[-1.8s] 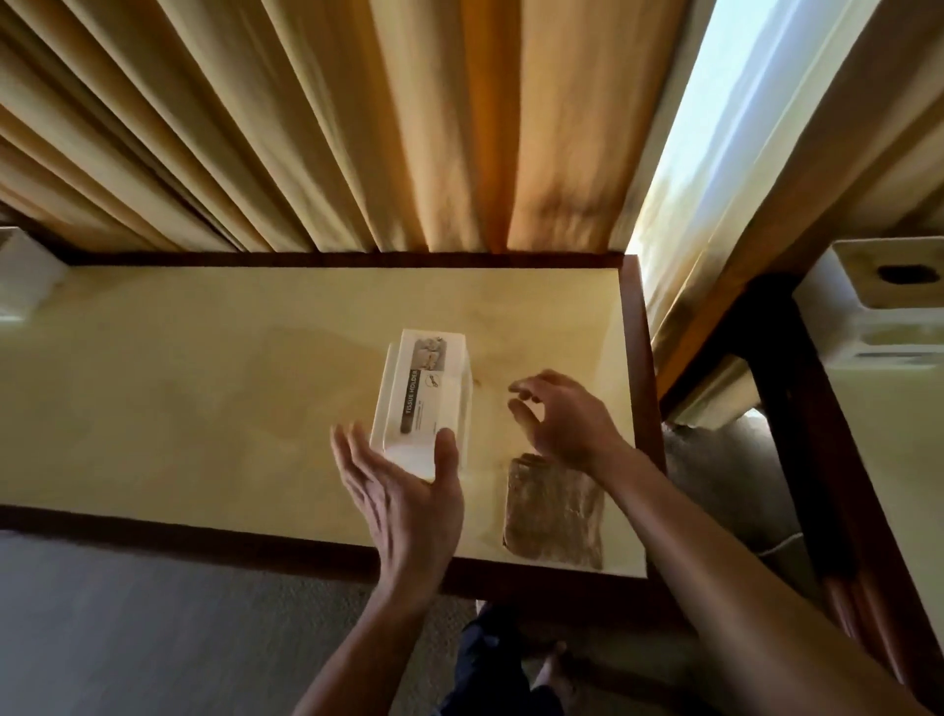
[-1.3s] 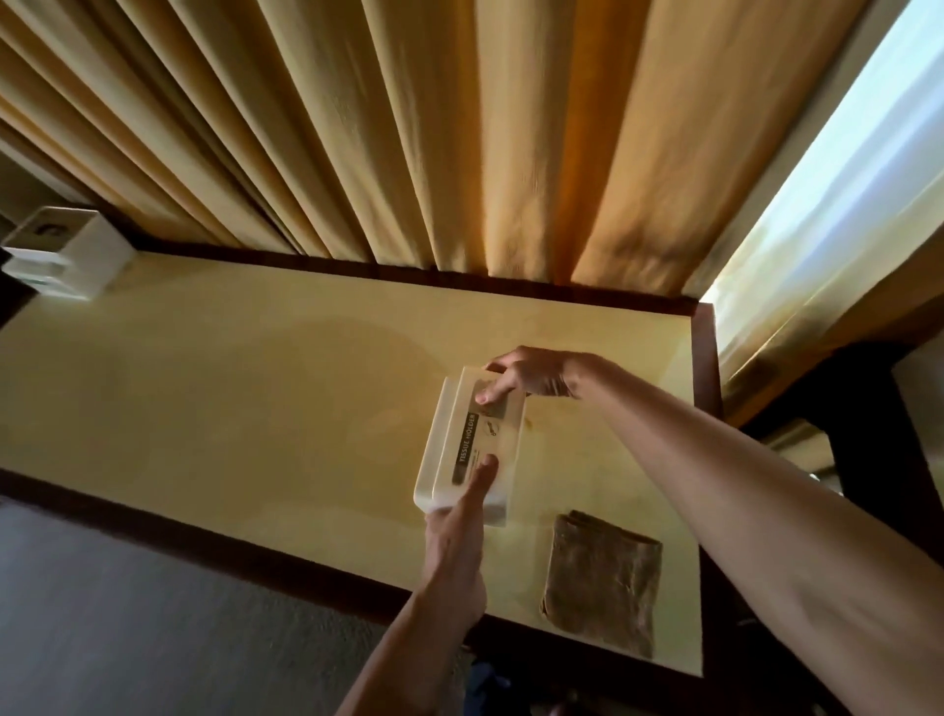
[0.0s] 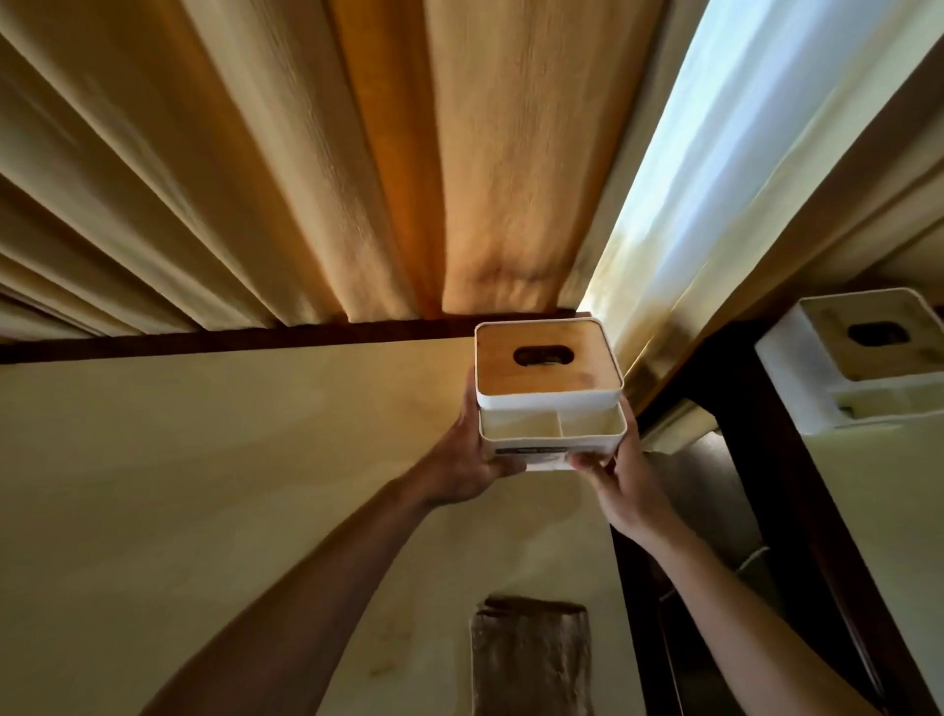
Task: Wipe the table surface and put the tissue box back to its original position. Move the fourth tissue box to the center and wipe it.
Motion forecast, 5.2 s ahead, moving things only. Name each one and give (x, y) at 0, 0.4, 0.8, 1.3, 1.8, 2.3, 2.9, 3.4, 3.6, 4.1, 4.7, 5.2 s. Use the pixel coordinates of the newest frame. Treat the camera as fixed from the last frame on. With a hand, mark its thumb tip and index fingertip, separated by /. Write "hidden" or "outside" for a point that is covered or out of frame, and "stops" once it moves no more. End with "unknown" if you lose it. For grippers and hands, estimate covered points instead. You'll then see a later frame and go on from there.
white tissue box with wooden lid: (549, 393) (548, 364) (543, 356) (557, 336) stops
folded brown cloth: (531, 660) (531, 660) (531, 660) (531, 660) (531, 660) (510, 596) (346, 576) (407, 627) (388, 642) (395, 633) (349, 645) outside
left hand: (527, 465)/(480, 365) (521, 433)/(495, 365) (512, 422)/(497, 360) (407, 461)/(382, 409) (281, 674)/(277, 597) (249, 698)/(250, 618) (257, 693)/(255, 622) (249, 705)/(248, 619) (271, 680)/(252, 609) outside/(337, 701) outside/(270, 710) outside
right hand: (566, 448)/(604, 391) (561, 421)/(601, 378) (554, 410)/(596, 375) (580, 487)/(616, 438) (500, 695)/(523, 640) (459, 632)/(510, 569) (290, 623)/(324, 556) (345, 681)/(396, 597) (332, 699)/(388, 610) outside outside/(381, 711) outside

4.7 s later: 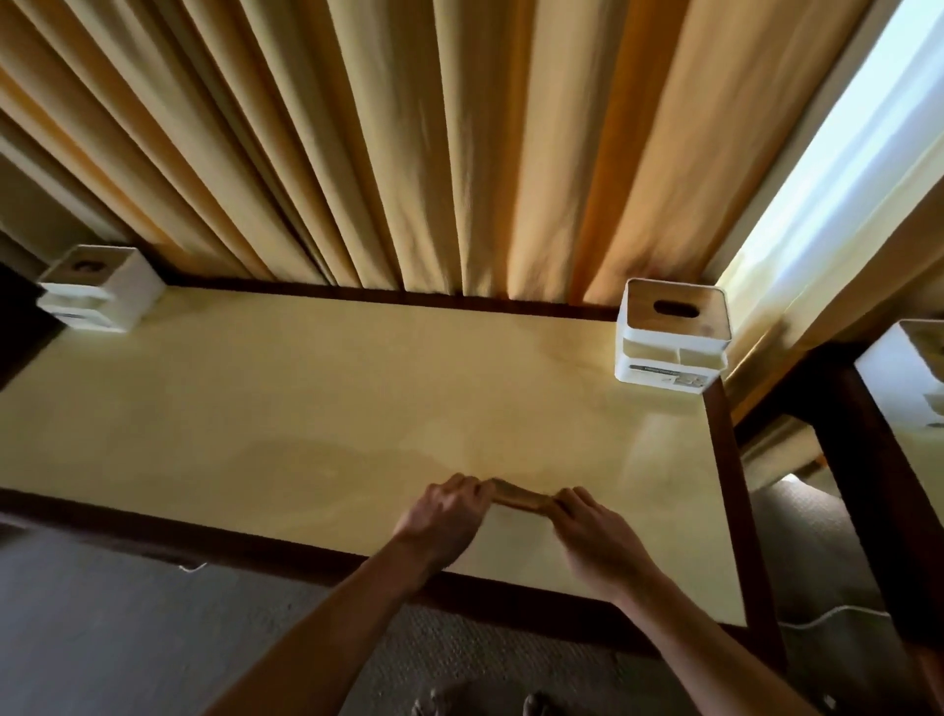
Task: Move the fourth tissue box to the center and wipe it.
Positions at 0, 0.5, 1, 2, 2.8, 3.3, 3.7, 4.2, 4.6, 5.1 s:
folded brown cloth: (518, 497) (315, 473) (78, 488) (131, 408) (189, 429) stops
stained white tissue box with wooden lid: (100, 288) (100, 288) (100, 288) (100, 288) (100, 288) (100, 288) (100, 288) (100, 288) (104, 286) (82, 301)
left hand: (466, 518)/(477, 510) (252, 483)/(257, 467) (2, 498)/(3, 468) (65, 382)/(85, 380) (111, 463)/(120, 450) (104, 477)/(124, 463) (21, 355)/(22, 337) (45, 316)/(58, 284) (52, 313)/(74, 284) (23, 332)/(47, 301)
right hand: (576, 572)/(550, 530) (324, 475)/(338, 472) (79, 464)/(82, 463) (128, 403)/(128, 391) (172, 487)/(170, 461) (165, 496)/(170, 466) (98, 392)/(102, 376) (102, 318)/(138, 296) (109, 320)/(132, 296) (92, 343)/(109, 309)

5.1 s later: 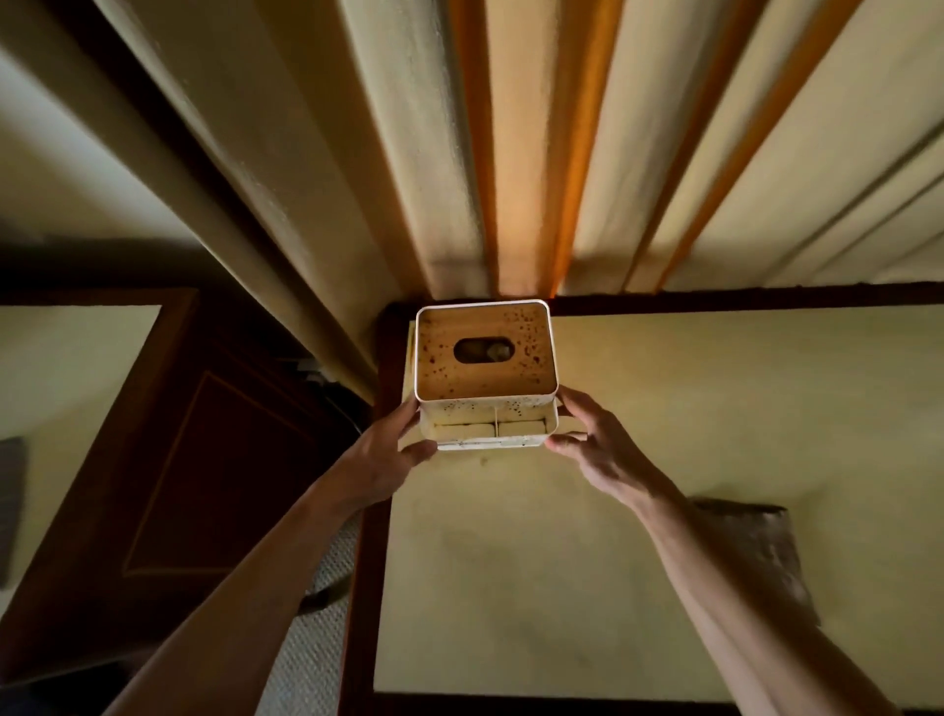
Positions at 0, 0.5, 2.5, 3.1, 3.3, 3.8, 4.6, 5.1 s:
folded brown cloth: (752, 549) (752, 549) (721, 561) (679, 551) (659, 576) (644, 567) (649, 538) (627, 543)
stained white tissue box with wooden lid: (487, 373) (570, 524) (589, 539) stops
left hand: (436, 441)/(436, 383) (507, 604)/(511, 527) (603, 603)/(590, 435) (590, 598)/(587, 435) (592, 600)/(589, 437) (598, 600)/(595, 438) stops
right hand: (549, 441)/(542, 381) (639, 607)/(631, 538) (762, 577)/(758, 557) (693, 554)/(682, 567) (677, 549)/(658, 568) (658, 506)/(634, 493) (658, 545)/(663, 496) (650, 493)/(620, 479)

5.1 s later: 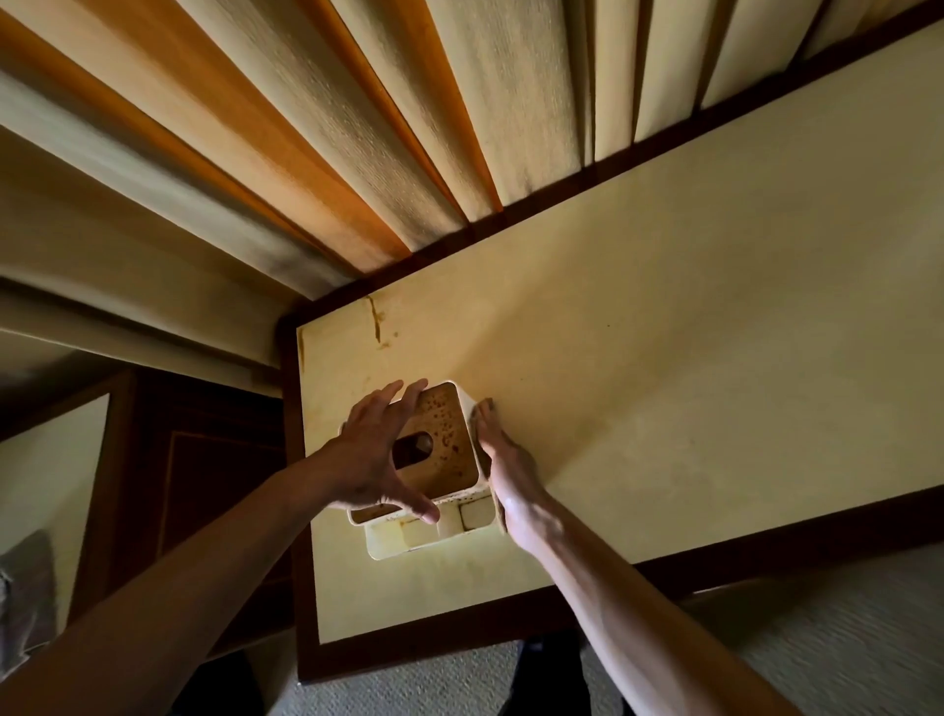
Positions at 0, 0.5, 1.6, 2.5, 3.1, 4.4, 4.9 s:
folded brown cloth: (488, 461) (459, 391) (468, 410) (502, 500) (511, 463) (489, 457) (457, 390)
stained white tissue box with wooden lid: (420, 466) (421, 468) (423, 473) (423, 473) (402, 465) (392, 458) (394, 457)
left hand: (438, 517)/(422, 378) (441, 515)/(424, 377) (438, 522)/(426, 384) (439, 521)/(429, 382) (428, 455)/(343, 394) (395, 542)/(377, 378) (400, 534)/(384, 379)
right hand: (472, 410)/(472, 405) (456, 401)/(457, 359) (451, 389)/(458, 369) (492, 479)/(489, 437) (518, 438)/(504, 412) (453, 440)/(471, 407) (443, 396)/(442, 359)

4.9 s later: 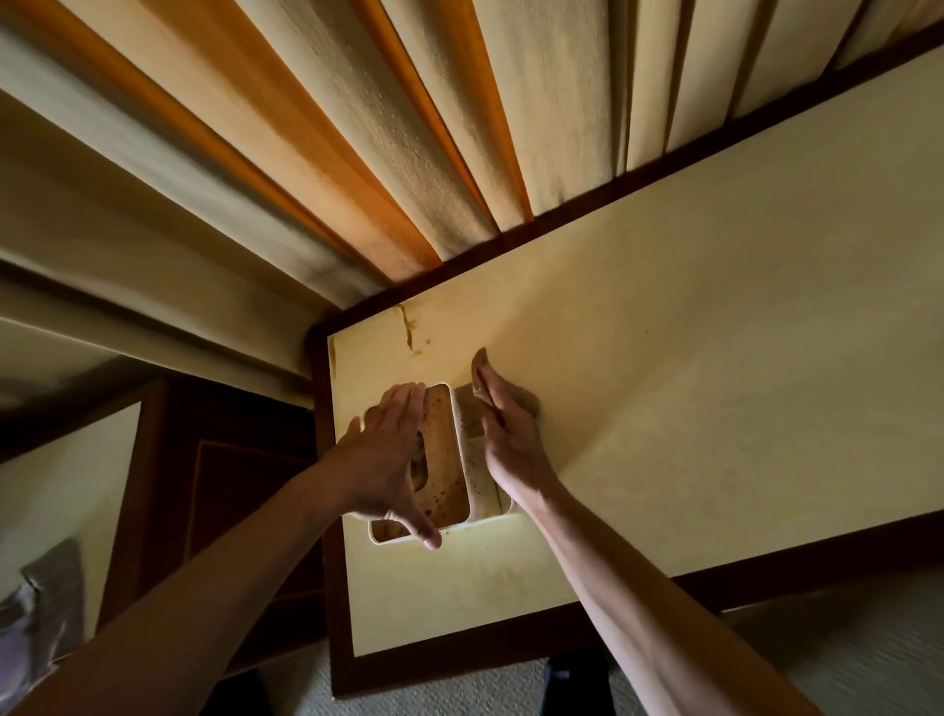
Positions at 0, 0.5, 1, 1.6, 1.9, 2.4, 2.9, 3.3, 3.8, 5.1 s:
folded brown cloth: (499, 394) (524, 467) (524, 443) (500, 403) (531, 471) (524, 435) (492, 401) (523, 459) (527, 455) (475, 407)
right hand: (484, 400)/(482, 363) (506, 473)/(509, 429) (488, 419)/(511, 391) (492, 422)/(480, 382) (500, 475)/(512, 427) (487, 420)/(508, 389) (487, 423)/(473, 389) (491, 463)/(507, 413) (501, 444)/(499, 415) (440, 402)/(441, 401)

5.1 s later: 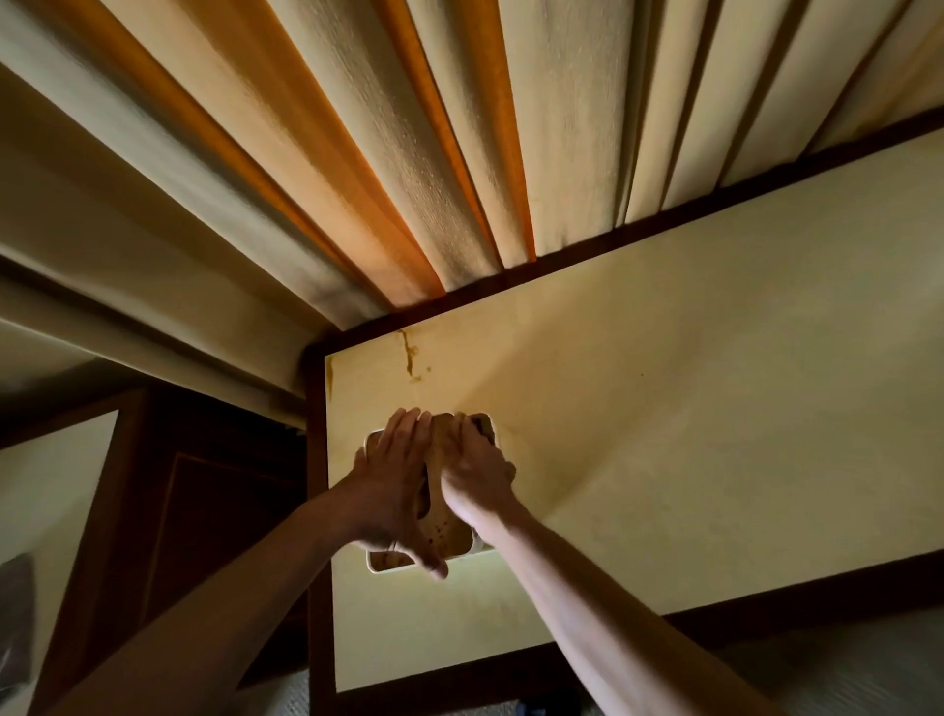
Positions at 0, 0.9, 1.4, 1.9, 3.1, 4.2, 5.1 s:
folded brown cloth: (481, 438) (477, 482) (494, 504) (509, 551) (513, 551) (549, 560) (541, 490)
stained white tissue box with wooden lid: (432, 490) (436, 487) (435, 519) (440, 531) (438, 530) (441, 533) (409, 505)
left hand: (450, 573)/(426, 411) (452, 572)/(427, 411) (467, 603)/(424, 435) (469, 625)/(424, 447) (472, 622)/(425, 447) (473, 627)/(430, 446) (481, 499)/(351, 462)
right hand: (449, 432)/(447, 430) (441, 429)/(431, 446) (498, 484)/(463, 479) (498, 537)/(480, 555) (467, 536)/(458, 531) (538, 499)/(515, 513) (548, 473)/(532, 484)

